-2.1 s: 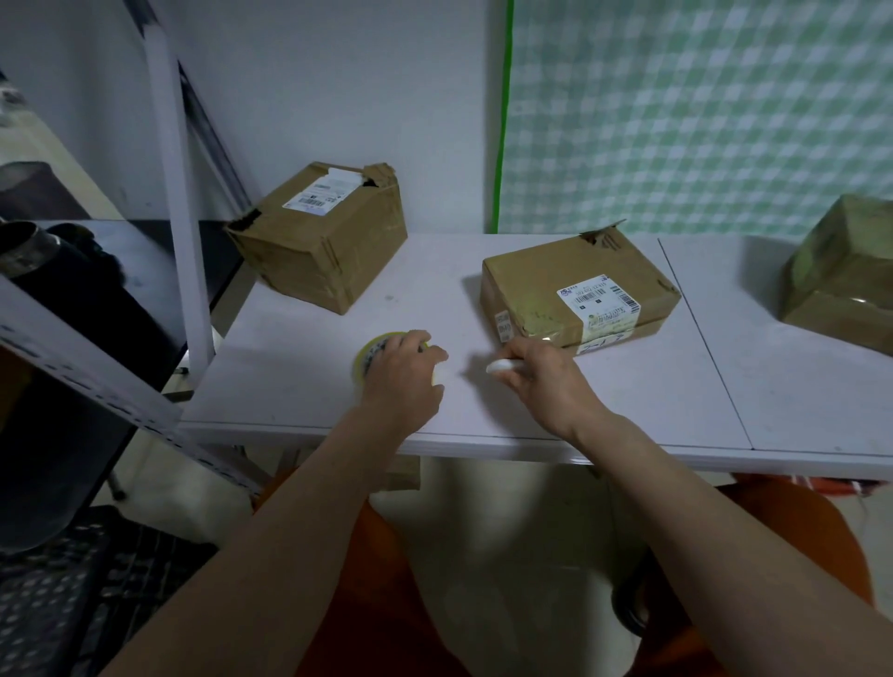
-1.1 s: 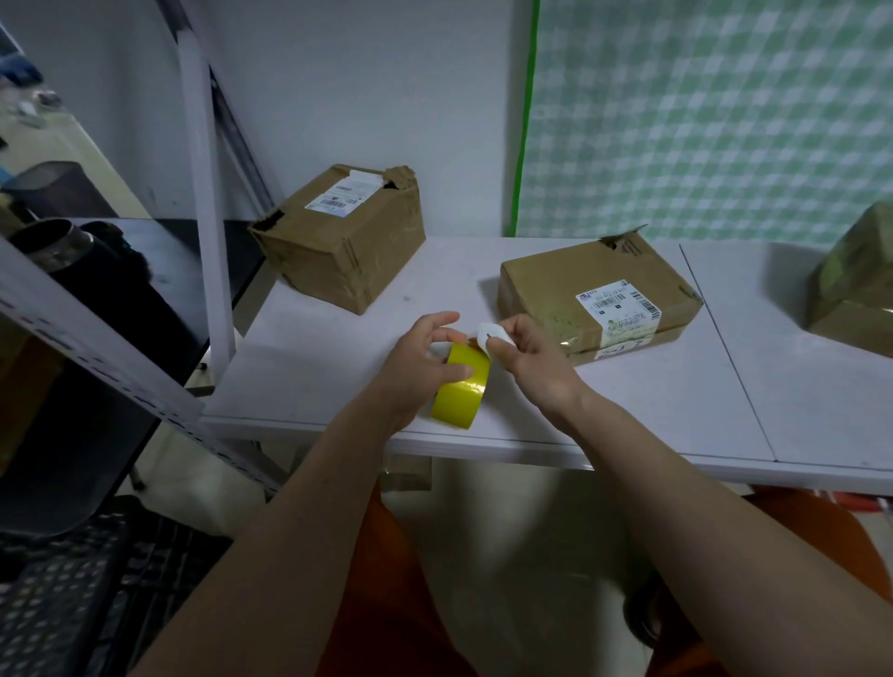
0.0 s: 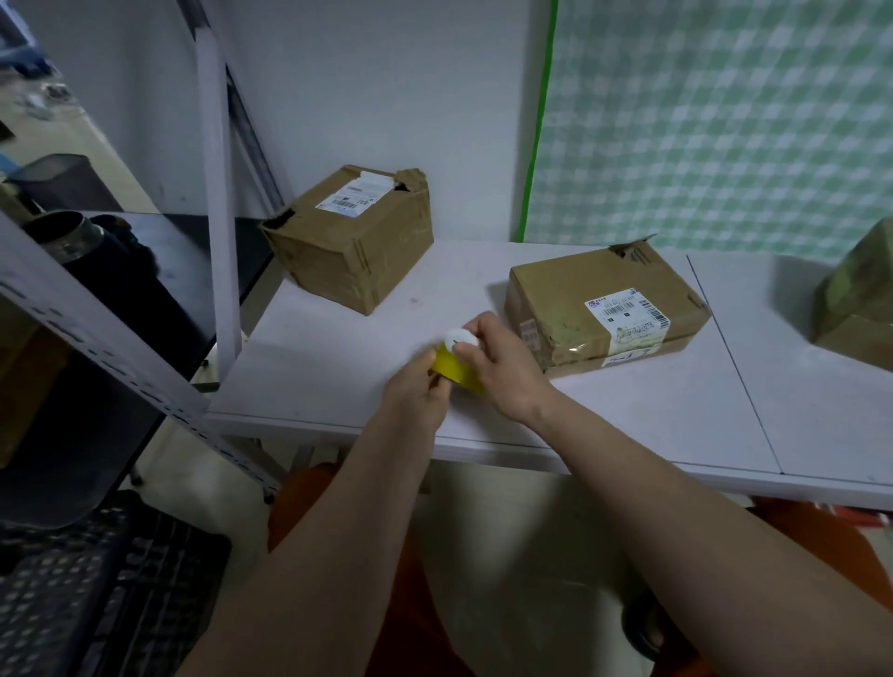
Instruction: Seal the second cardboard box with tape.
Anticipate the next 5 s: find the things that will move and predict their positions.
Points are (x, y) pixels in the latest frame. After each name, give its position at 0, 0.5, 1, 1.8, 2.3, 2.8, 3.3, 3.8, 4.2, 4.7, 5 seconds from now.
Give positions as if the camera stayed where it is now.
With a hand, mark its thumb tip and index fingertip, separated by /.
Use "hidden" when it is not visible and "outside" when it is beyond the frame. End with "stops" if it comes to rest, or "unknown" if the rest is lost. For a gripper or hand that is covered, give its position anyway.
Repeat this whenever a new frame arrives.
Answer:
yellow tape roll: (455, 366) (434, 361) (427, 349) stops
small white box cutter: (462, 339) (399, 304) (422, 259) (750, 355) (751, 371) (752, 380) stops
flat cardboard box with white label: (606, 306) (606, 306) (606, 306) (600, 305) (588, 309) (565, 338) (580, 330) (575, 337) (573, 335) (587, 340) (586, 340)
left hand: (435, 350)/(435, 350) (395, 374)/(401, 363) (369, 352)/(375, 343) (664, 348)/(672, 308) (720, 340)/(714, 318) (669, 417)/(646, 419) (563, 397)/(588, 370) (566, 402)/(570, 403) (551, 411)/(557, 421) (555, 410)/(557, 414) (557, 406)/(559, 411)
right hand: (456, 341)/(461, 343) (385, 328)/(391, 316) (416, 262)/(422, 266) (738, 349)/(751, 371) (759, 344)/(765, 346) (655, 324)/(656, 326) (644, 377)/(630, 399) (615, 349)/(644, 383) (574, 364)/(572, 345) (591, 368)/(591, 370) (571, 367)/(563, 337)

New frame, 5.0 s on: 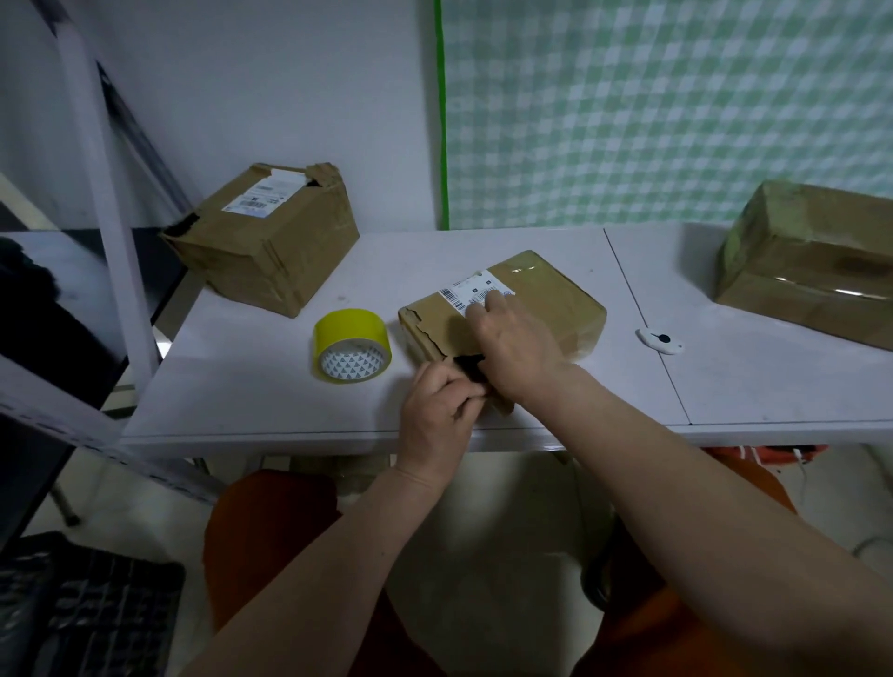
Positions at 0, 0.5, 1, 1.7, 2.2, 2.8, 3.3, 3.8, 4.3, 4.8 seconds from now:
flat cardboard box with white label: (502, 320) (509, 324) (520, 338) (515, 348) (513, 348) (515, 348) (516, 348) (522, 338) (519, 312) (518, 310)
left hand: (475, 386)/(478, 391) (470, 391)/(472, 396) (460, 390)/(460, 399) (442, 366)/(438, 379) (436, 373)/(433, 386) (438, 354)/(415, 360) (448, 360)/(431, 324) (473, 374)/(429, 323) (480, 383)/(480, 328) (481, 396)/(480, 338)
right hand: (488, 347)/(479, 319) (491, 372)/(481, 354) (459, 358)/(465, 353) (499, 340)/(491, 344) (459, 371)/(463, 360) (465, 381)/(464, 369) (468, 382)/(472, 375) (490, 375)/(497, 374) (525, 343)/(520, 337) (512, 351)/(505, 334)

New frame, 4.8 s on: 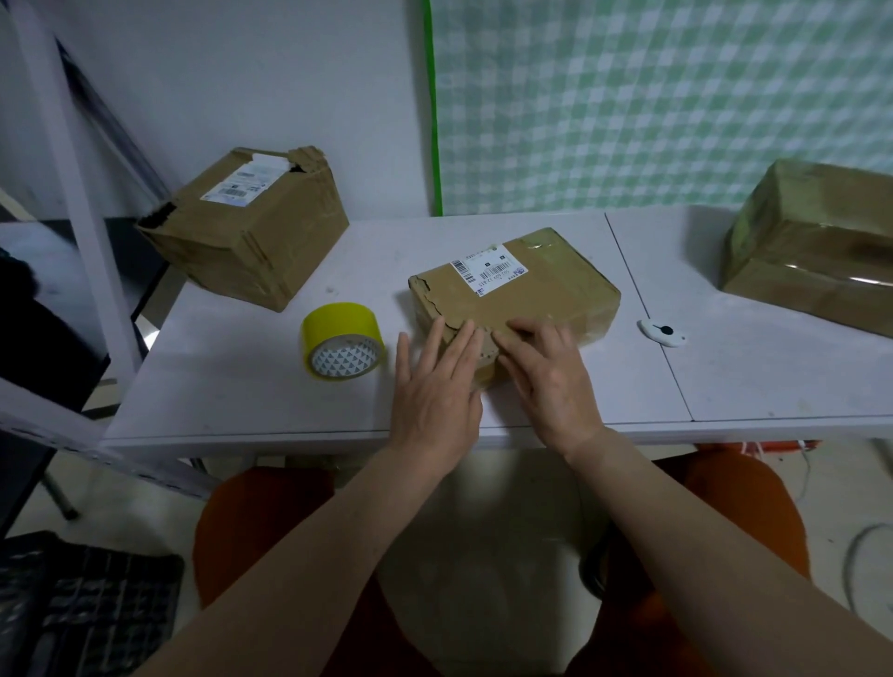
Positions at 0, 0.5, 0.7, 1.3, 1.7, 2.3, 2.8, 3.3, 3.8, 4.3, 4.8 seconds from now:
yellow tape roll: (342, 341) (342, 341) (342, 341) (352, 338) (333, 341) (400, 329) (476, 294) (485, 311) (486, 322) (493, 308) (508, 305)
left hand: (474, 395)/(473, 334) (484, 388)/(466, 314) (438, 390)/(425, 329) (319, 354)/(315, 359) (316, 365)/(312, 351) (358, 337)/(367, 344) (443, 331)/(414, 275) (441, 310)/(433, 280) (431, 298)/(438, 300) (422, 298)/(426, 321) (438, 344)/(452, 346)
right hand: (506, 349)/(499, 330) (507, 348)/(503, 325) (489, 349)/(478, 314) (402, 377)/(397, 327) (393, 379)/(393, 335) (388, 293)/(411, 266) (500, 282)/(472, 287) (513, 296)/(487, 297) (509, 307)/(483, 305) (496, 341)/(499, 307) (553, 342)/(529, 258)

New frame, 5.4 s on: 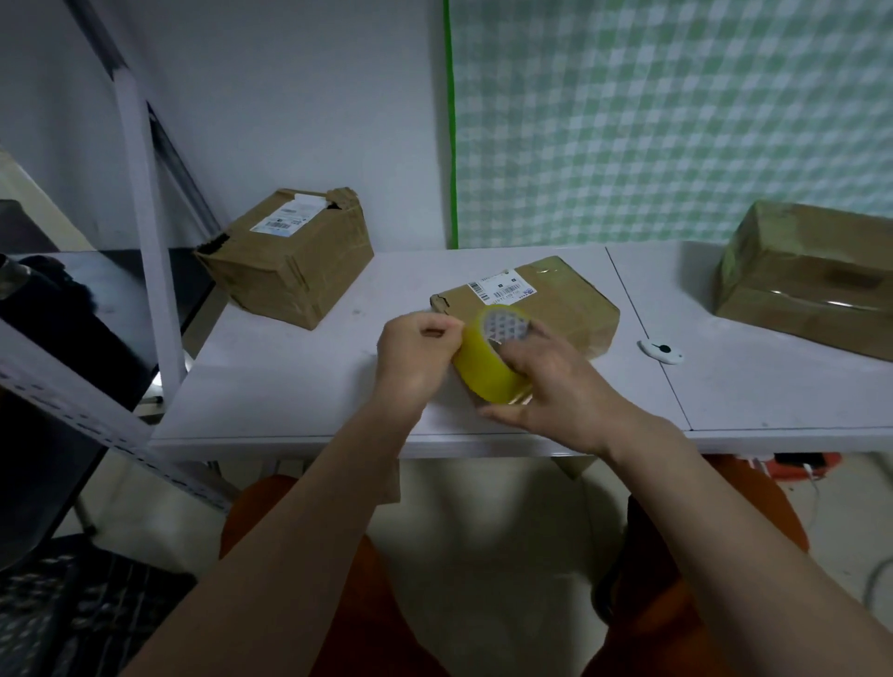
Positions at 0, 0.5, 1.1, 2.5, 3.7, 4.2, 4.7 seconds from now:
yellow tape roll: (495, 355) (505, 358) (507, 407) (527, 450) (538, 390) (530, 383) (530, 382)
left hand: (456, 333)/(468, 328) (456, 320)/(469, 320) (484, 351)/(489, 351) (521, 394)/(517, 370) (493, 299)/(487, 305) (481, 314)/(478, 313) (461, 312)/(407, 277)
right hand: (477, 409)/(495, 379) (486, 381)/(522, 381) (494, 356)/(493, 368) (517, 376)/(504, 364) (510, 390)/(531, 385) (501, 380)/(523, 381) (505, 388)/(517, 374)

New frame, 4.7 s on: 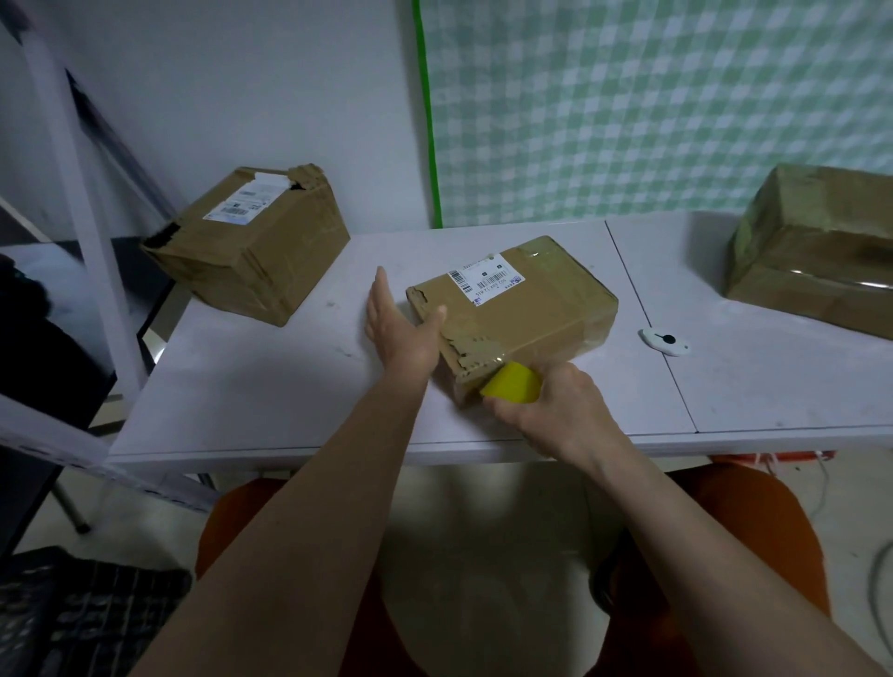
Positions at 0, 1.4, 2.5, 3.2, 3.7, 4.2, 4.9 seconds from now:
yellow tape roll: (515, 391) (516, 350) (509, 346) (525, 251) (461, 270) (513, 269) (561, 287)
flat cardboard box with white label: (513, 311) (424, 319) (420, 321) (450, 303) (442, 330) (432, 326) (444, 322)
left hand: (440, 306)/(378, 268) (526, 409)/(498, 318) (505, 383)/(425, 323) (468, 307)/(391, 286) (469, 332)/(411, 264) (469, 338)/(401, 255) (503, 340)/(431, 242)
right hand: (486, 398)/(500, 381) (510, 358)/(492, 320) (504, 363)/(490, 313) (538, 274)/(547, 250) (473, 272)/(479, 291) (503, 288)/(503, 285) (564, 294)/(556, 291)

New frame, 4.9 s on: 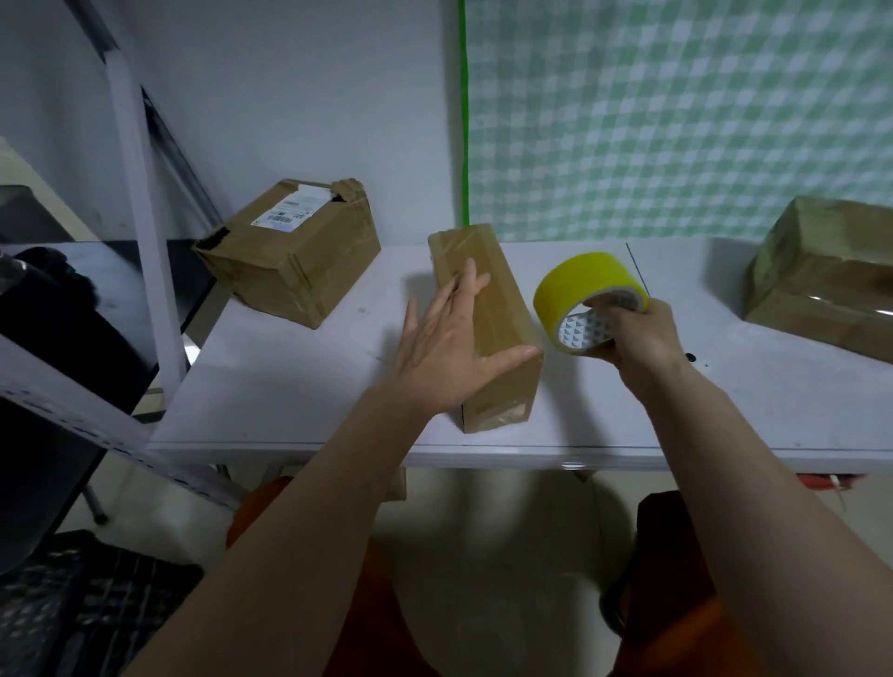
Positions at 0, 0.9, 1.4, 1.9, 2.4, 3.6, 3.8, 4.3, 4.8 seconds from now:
yellow tape roll: (590, 302) (490, 312) (531, 334) (575, 318) (597, 344) (509, 281) (569, 278) (558, 279) (585, 314)
flat cardboard box with white label: (486, 327) (471, 316) (479, 344) (488, 342) (491, 341) (481, 339) (480, 335) stops
left hand: (537, 347)/(471, 254) (496, 390)/(431, 301) (502, 406)/(437, 322) (520, 399)/(443, 305) (518, 402)/(448, 309) (536, 363)/(476, 299) (517, 372)/(464, 293) (534, 358)/(465, 275) (531, 362)/(459, 280)
right hand: (592, 309)/(586, 305) (501, 321)/(524, 314) (568, 342)/(561, 307) (599, 324)/(582, 303) (636, 342)/(617, 307) (535, 282)/(524, 304) (587, 295)/(572, 278) (568, 287)/(559, 288) (586, 323)/(588, 325)

